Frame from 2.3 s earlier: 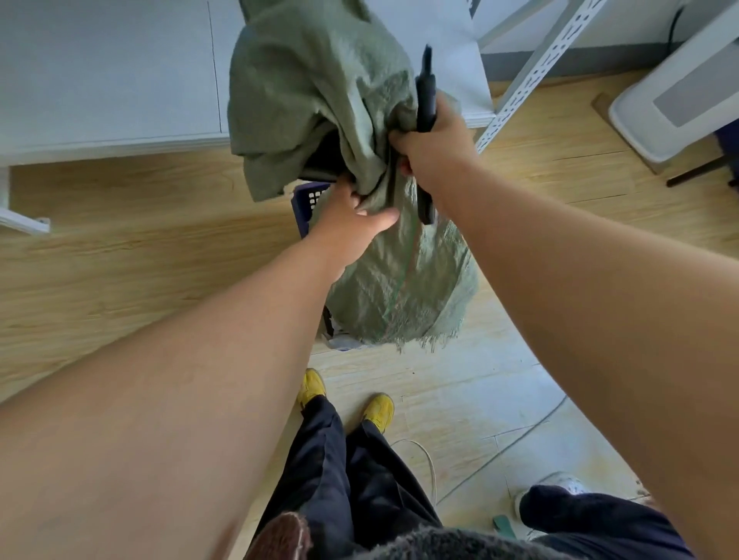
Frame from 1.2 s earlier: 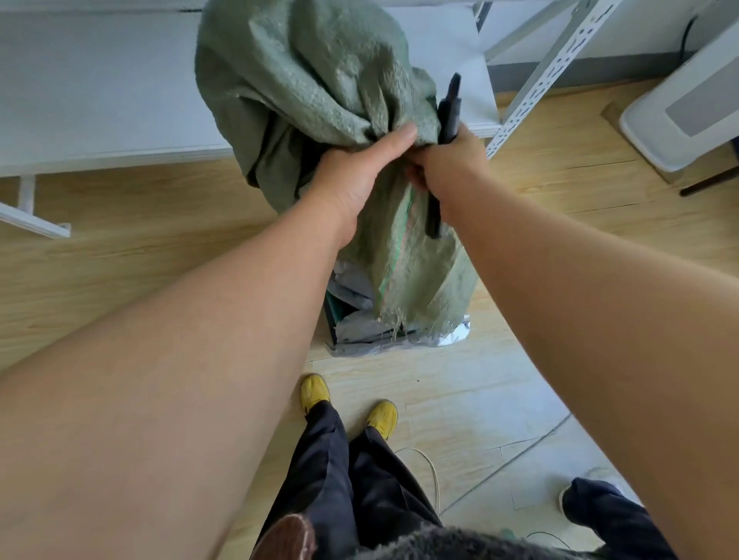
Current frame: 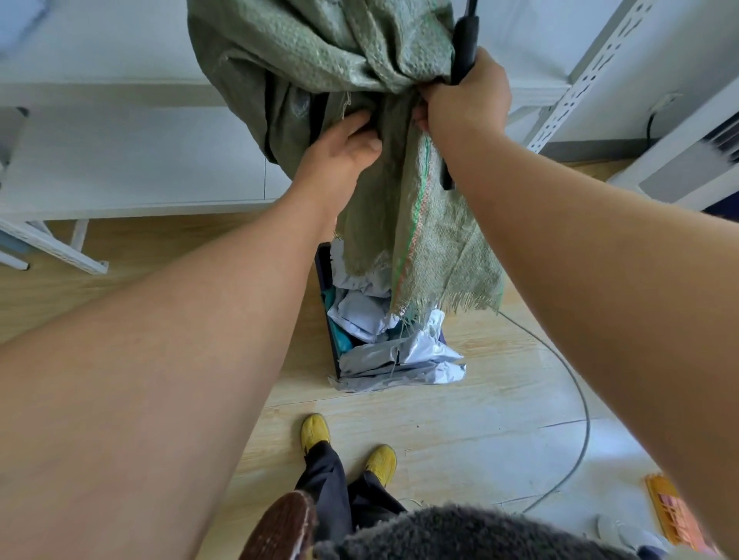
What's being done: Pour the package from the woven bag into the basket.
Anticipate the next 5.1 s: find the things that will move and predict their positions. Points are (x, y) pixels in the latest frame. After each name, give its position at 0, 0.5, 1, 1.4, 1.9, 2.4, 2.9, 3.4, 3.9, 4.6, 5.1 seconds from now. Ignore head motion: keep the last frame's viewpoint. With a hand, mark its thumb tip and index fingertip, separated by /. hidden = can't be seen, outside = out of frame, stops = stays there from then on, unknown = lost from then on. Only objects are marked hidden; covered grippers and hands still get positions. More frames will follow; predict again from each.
green woven bag: (369, 92) (377, 22) (500, 3) (586, 71) (639, 128) (488, 114) (396, 90) (453, 83) (496, 128) (612, 258) (582, 240)
black utility knife: (460, 81) outside outside outside outside outside (637, 169) (600, 153) (720, 197) outside (717, 174)
left hand: (377, 146)/(367, 120) (396, 100)/(372, 51) (529, 103)/(511, 12) outside/(728, 65) outside (694, 240)/(561, 174) (447, 106)/(427, 84) (535, 76)/(523, 48) outside/(682, 124) outside/(692, 173) (656, 181)/(622, 168)
right hand: (437, 102)/(436, 78) (490, 14)/outside outside outside outside outside (587, 158)/(601, 136) (558, 108)/(557, 117) (685, 169)/(699, 164) outside (720, 189)/(715, 182)

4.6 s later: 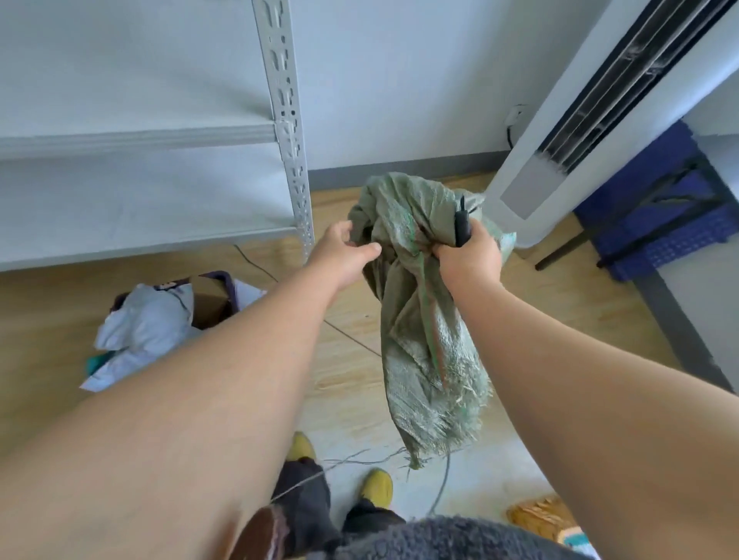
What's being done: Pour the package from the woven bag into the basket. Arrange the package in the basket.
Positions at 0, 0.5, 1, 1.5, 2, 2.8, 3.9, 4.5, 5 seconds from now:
green woven bag: (421, 289) (413, 232) (430, 237) (371, 299) stops
black utility knife: (462, 231) (437, 209) (448, 219) (418, 279) (340, 290) (286, 322) (256, 316) (237, 341) (227, 341)
white mailer package with shipping label: (247, 294) (247, 294) (247, 294) (247, 294) (247, 294) (262, 333) (215, 324) (166, 365) (161, 352)
left hand: (380, 242)/(352, 221) (370, 222)/(348, 207) (412, 244)/(384, 225) (403, 294)/(385, 281) (315, 309)/(300, 300) (264, 346)/(249, 333) (208, 350)/(193, 349) (184, 362)/(161, 347) (194, 359)/(170, 342)
right hand: (443, 245)/(449, 234) (440, 225)/(435, 219) (459, 228)/(443, 215) (416, 284)/(414, 279) (342, 297)/(336, 294) (289, 327)/(284, 328) (249, 324)/(236, 315) (221, 353)/(207, 340) (211, 350)/(195, 338)

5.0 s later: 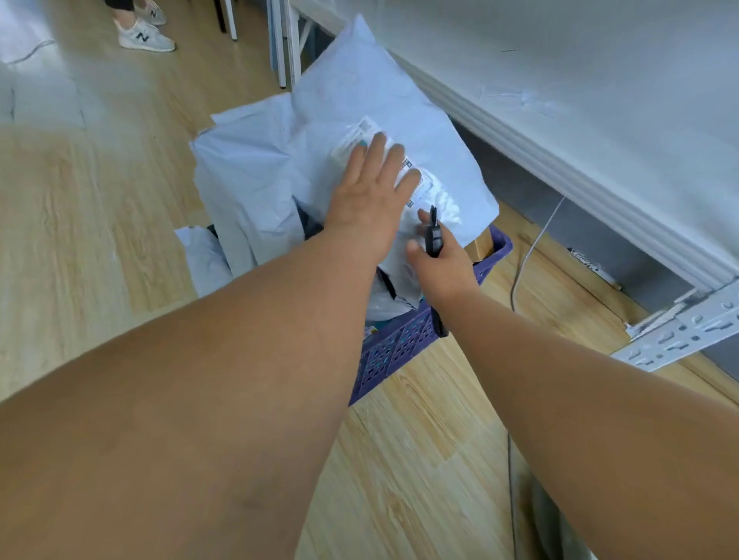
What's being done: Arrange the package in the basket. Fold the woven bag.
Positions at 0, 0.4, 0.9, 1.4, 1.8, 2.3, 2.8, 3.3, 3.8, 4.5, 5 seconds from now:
green woven bag: (554, 525) (554, 525) (554, 525) (554, 525) (554, 525) (554, 525) (554, 525) outside outside (662, 533) outside
black utility knife: (436, 263) (439, 262) (452, 240) (429, 279) (464, 284) (653, 462) outside outside outside outside outside
white mailer package with shipping label: (387, 150) (369, 200) (369, 187) (356, 218) (375, 206) (424, 239) hidden hidden hidden hidden hidden
left hand: (387, 222)/(404, 170) (405, 248)/(376, 233) (384, 249)/(419, 191) (374, 270)/(355, 253) (375, 267)/(381, 253) (591, 391)/(601, 372) outside/(738, 544) outside outside outside outside/(734, 481)
right hand: (413, 240)/(422, 210) (417, 246)/(427, 214) (441, 236)/(449, 202) (399, 263)/(399, 249) (444, 260)/(440, 246) (633, 438)/(623, 417) outside outside outside outside outside

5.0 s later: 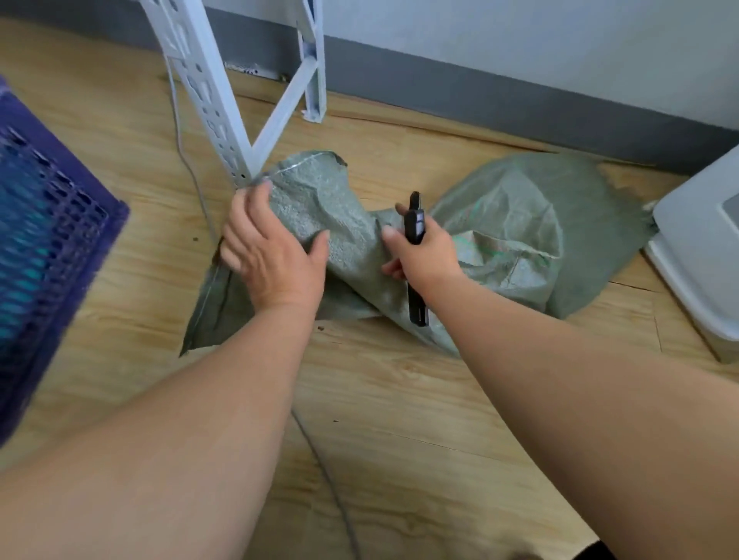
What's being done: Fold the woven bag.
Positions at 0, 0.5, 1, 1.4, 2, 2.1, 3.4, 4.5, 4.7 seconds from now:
green woven bag: (433, 260) (455, 273) (442, 296) (445, 262) (455, 249) (459, 249) (435, 263) (415, 294) (427, 300)
black utility knife: (416, 260) (426, 266) (332, 292) (359, 236) (393, 221) (409, 205) (430, 184) (305, 267) (301, 271)
left hand: (325, 233)/(262, 187) (326, 281)/(332, 248) (283, 339)/(241, 326) (250, 289)/(236, 329) (371, 246)/(339, 179) (331, 212)/(333, 172) (338, 169)/(353, 158) unknown
right hand: (386, 231)/(391, 213) (400, 238)/(398, 231) (297, 325)/(333, 312) (320, 212)/(336, 210) (347, 176)/(359, 185) (370, 152)/(373, 169) (382, 158)/(395, 141) (269, 270)/(272, 267) (262, 278)/(267, 275)

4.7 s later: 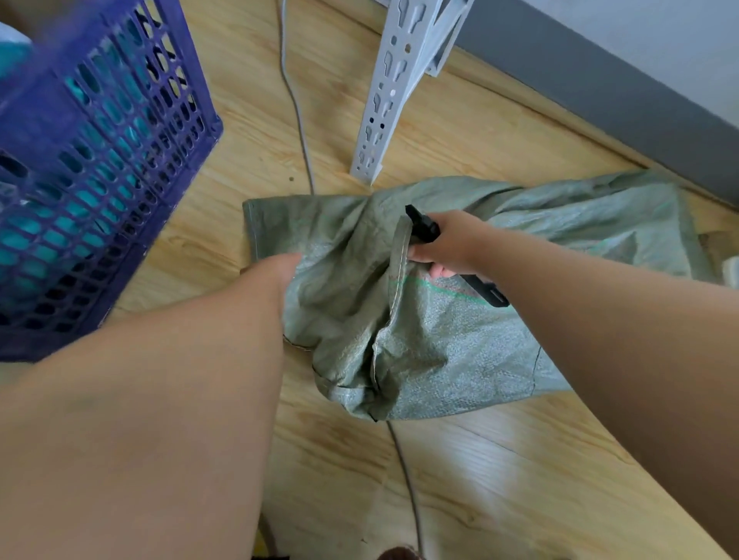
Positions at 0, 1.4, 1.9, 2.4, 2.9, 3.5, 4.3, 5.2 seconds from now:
green woven bag: (485, 294) (730, 220) hidden hidden hidden hidden hidden hidden
black utility knife: (456, 256) (703, 161) hidden hidden hidden hidden hidden hidden
left hand: (298, 249)/(286, 269) (593, 121)/(614, 110) unknown
right hand: (409, 253)/(413, 251) (649, 135)/(660, 100) unknown

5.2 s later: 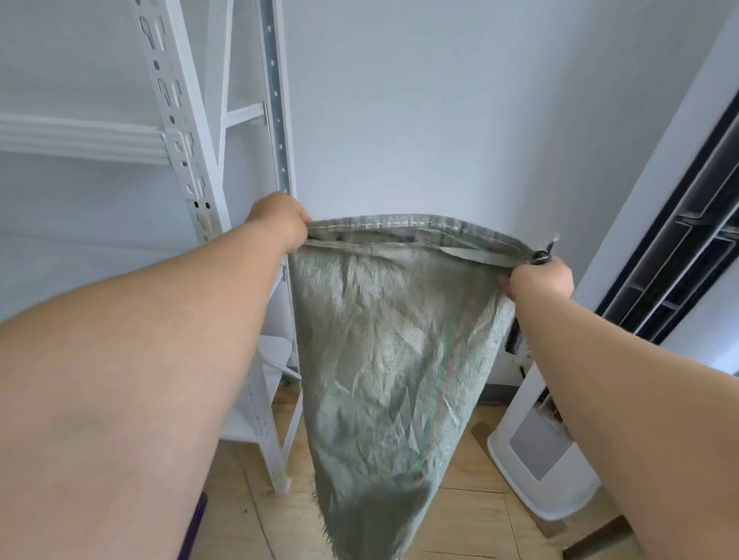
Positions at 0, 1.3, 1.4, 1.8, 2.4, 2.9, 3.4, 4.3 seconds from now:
green woven bag: (387, 364) (377, 360) (379, 358) (359, 327) (364, 319) (360, 372) (382, 395) (387, 434)
black utility knife: (531, 289) (469, 350) (455, 359) (444, 352) (447, 394) (438, 390) (465, 364) (490, 365)
left hand: (283, 217)/(305, 203) (405, 223)/(403, 222) (415, 206)/(406, 209) (398, 247)/(453, 219) (390, 265)/(413, 221) (403, 326)/(418, 276) (384, 296)/(373, 272) (355, 337)/(344, 345)
right hand: (530, 272)/(537, 258) (429, 323)/(444, 316) (413, 325)/(432, 320) (414, 319)/(428, 317) (411, 364)/(422, 361) (410, 353)/(408, 359) (446, 319)/(448, 328) (472, 334)/(480, 336)

